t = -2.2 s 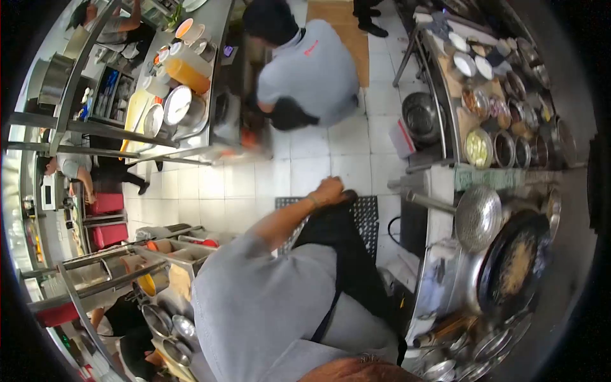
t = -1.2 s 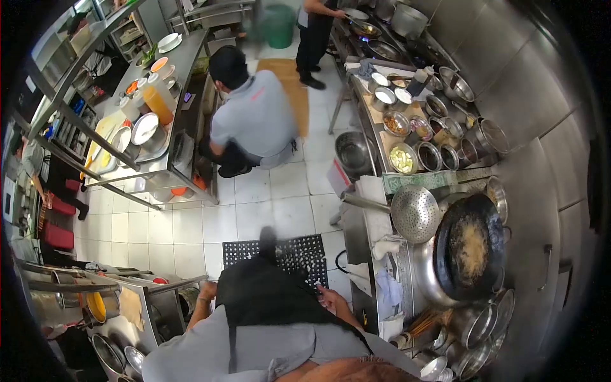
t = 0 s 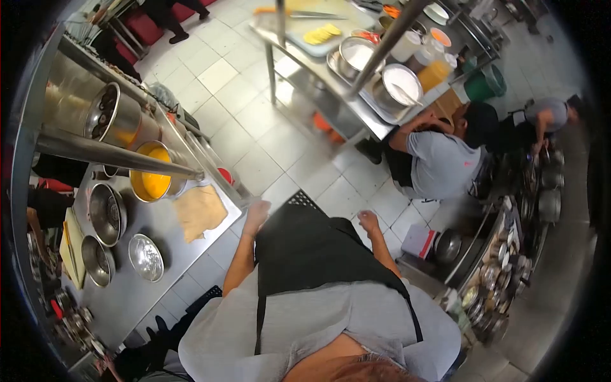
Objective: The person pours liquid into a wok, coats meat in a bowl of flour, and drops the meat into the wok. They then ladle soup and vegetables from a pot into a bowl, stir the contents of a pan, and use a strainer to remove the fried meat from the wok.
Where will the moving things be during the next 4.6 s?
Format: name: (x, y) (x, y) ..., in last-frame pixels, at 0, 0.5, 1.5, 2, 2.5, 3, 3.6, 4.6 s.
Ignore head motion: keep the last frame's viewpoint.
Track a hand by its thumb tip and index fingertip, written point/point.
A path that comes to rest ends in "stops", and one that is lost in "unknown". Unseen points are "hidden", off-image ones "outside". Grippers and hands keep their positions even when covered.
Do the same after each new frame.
left hand: (269, 204)/(268, 204) (273, 117)/(274, 116) (224, 37)/(224, 39) (239, 17)/(240, 19) (258, 37)/(258, 38) (273, 45)/(272, 46) (293, 46)/(290, 48) (309, 31)/(305, 34)
right hand: (357, 214)/(359, 212) (317, 119)/(313, 116) (281, 10)/(292, 5) (288, 10)/(285, 10) (288, 8)/(289, 16) (293, 8)/(288, 12) (293, 8)/(294, 14) (293, 10)/(289, 11)

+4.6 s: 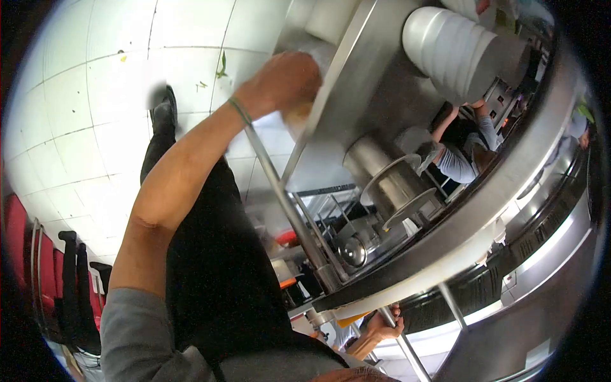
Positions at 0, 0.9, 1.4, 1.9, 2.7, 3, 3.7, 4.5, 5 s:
white ceramic bowl: (492, 72) (492, 72) (492, 72) (492, 72) (492, 72) (486, 56) (494, 76) (534, 74) (536, 93)
left hand: (315, 81)/(299, 83) (325, 97)/(318, 99) (329, 106)/(328, 104) (331, 112)/(327, 114) (467, 84)/(468, 75) (488, 106)/(480, 84) (473, 92)/(476, 83) (501, 121)/(519, 126) (484, 142)/(488, 135)
right hand: (402, 318)/(397, 318) (400, 329)/(396, 328) (402, 322)/(398, 322) (402, 319)/(396, 320) (403, 316)/(399, 313) (405, 315)/(401, 310) (404, 311)/(400, 302) (402, 321)/(396, 320) (402, 320)/(396, 318)

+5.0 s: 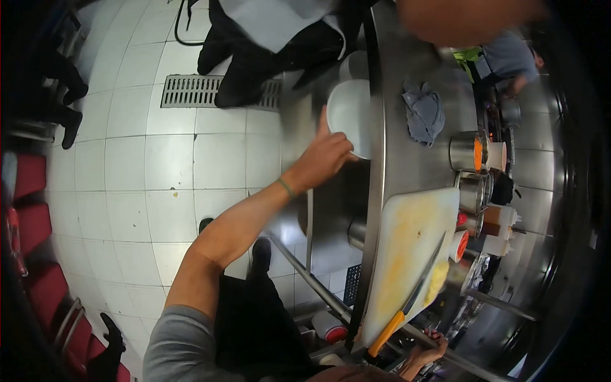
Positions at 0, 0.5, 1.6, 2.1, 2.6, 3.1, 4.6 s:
white ceramic bowl: (350, 117) (361, 97) hidden hidden (381, 128) (397, 147) (355, 193)
left hand: (353, 158)/(348, 153) (369, 131)/(383, 116) (362, 148)/(363, 138) (222, 239)/(222, 224) (218, 218)/(217, 209) (233, 202)/(234, 193) (221, 215)/(222, 214)
right hand: (444, 338)/(438, 339) (444, 338)/(438, 339) (445, 337)/(440, 340) (347, 342)/(350, 338) (337, 191)/(340, 189) (399, 152)/(407, 149) (333, 212)/(341, 219)

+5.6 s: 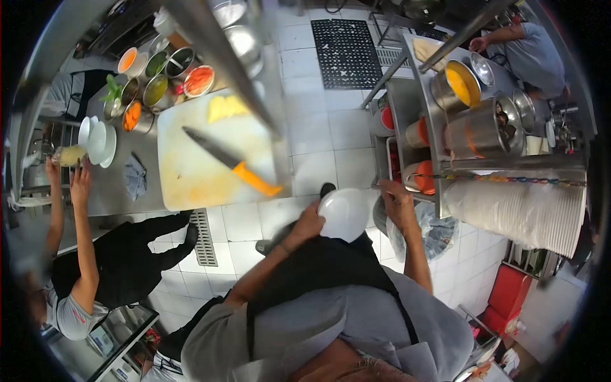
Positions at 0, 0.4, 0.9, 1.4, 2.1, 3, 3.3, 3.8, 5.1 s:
white ceramic bowl: (343, 215) (339, 122) (328, 64) (309, 19) outside outside outside outside (121, 2)
left hand: (321, 216)/(322, 200) (319, 125)/(313, 123) (312, 65)/(305, 68) (298, 12)/(293, 18) outside outside outside outside (112, 2)/(116, 4)
right hand: (387, 192)/(385, 181) (431, 97)/(428, 90) outside outside outside outside outside outside outside

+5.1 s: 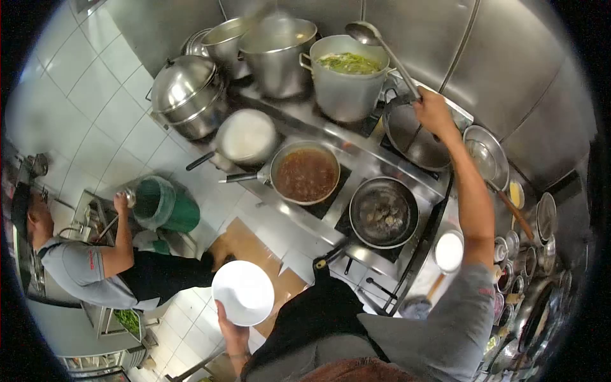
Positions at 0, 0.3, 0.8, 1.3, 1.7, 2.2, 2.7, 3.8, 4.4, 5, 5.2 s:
white ceramic bowl: (243, 293) (237, 268) (220, 235) (202, 218) (211, 224) (222, 222) (221, 226) (220, 227) (221, 223) (216, 222) (212, 210)
long-handled steel ladle: (393, 60) (361, 59) (347, 47) (351, 60) (356, 63) (370, 70) (359, 61) (355, 65) (359, 70) (363, 56) (370, 41)
scoop of green vegetables: hidden hidden hidden hidden hidden hidden hidden hidden (330, 51) (324, 47) (324, 29)
left hand: (217, 301)/(228, 290) (210, 273)/(223, 265) (196, 229)/(212, 228) (179, 214)/(194, 212) (189, 223)/(201, 218) (197, 220)/(213, 216) (196, 223)/(211, 219) (196, 225)/(210, 219) (197, 222)/(212, 216) (191, 220)/(207, 215) (185, 207)/(201, 202)
right hand: (417, 103)/(418, 95) (384, 84)/(385, 80) (375, 74)/(380, 72) (370, 79)/(373, 85) (372, 62)/(367, 66) (388, 69)/(380, 75) (377, 75)/(377, 81) (372, 70)/(372, 74) (381, 72)/(369, 74) (386, 55)/(374, 61) (392, 34)/(375, 45)

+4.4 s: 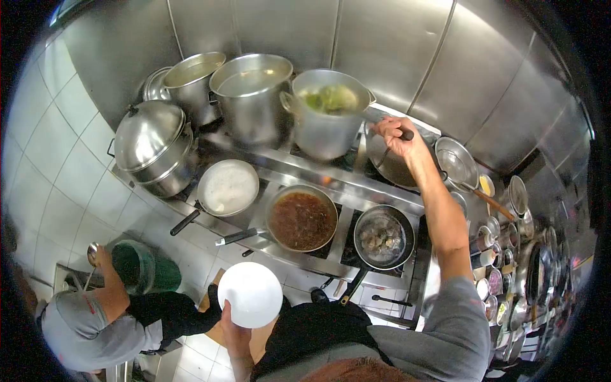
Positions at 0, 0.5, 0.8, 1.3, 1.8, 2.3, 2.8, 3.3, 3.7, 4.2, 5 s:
white ceramic bowl: (250, 294) (244, 294) (239, 285) (232, 271) (249, 232) (330, 124) (347, 116) (350, 172) (347, 183) (305, 221) (274, 264)
long-handled steel ladle: (368, 117) (371, 104) (378, 89) (389, 91) (401, 93) (414, 96) (439, 138) (414, 207) (414, 210) (382, 109) (355, 98)
scoop of green vegetables: (332, 97) (329, 94) (333, 76) (341, 79) (351, 83) (362, 88) (370, 111) (350, 174) (344, 191) (305, 225) (274, 266)
left hand: (225, 301)/(236, 290) (216, 300)/(228, 289) (209, 290)/(221, 278) (203, 276)/(215, 267) (218, 237)/(227, 230) (307, 113)/(312, 120) (326, 100)/(333, 107) (323, 156)/(337, 163) (314, 168)/(330, 171) (265, 214)/(282, 208) (236, 262)/(252, 254)
right hand: (384, 117)/(374, 120) (395, 103)/(380, 108) (405, 85)/(386, 94) (430, 60)/(405, 60) (417, 92)/(422, 95) (448, 98)/(421, 106) (488, 157)/(460, 162) (456, 280)/(452, 253) (457, 296)/(449, 270) (412, 144)/(409, 129) (383, 127)/(382, 117)

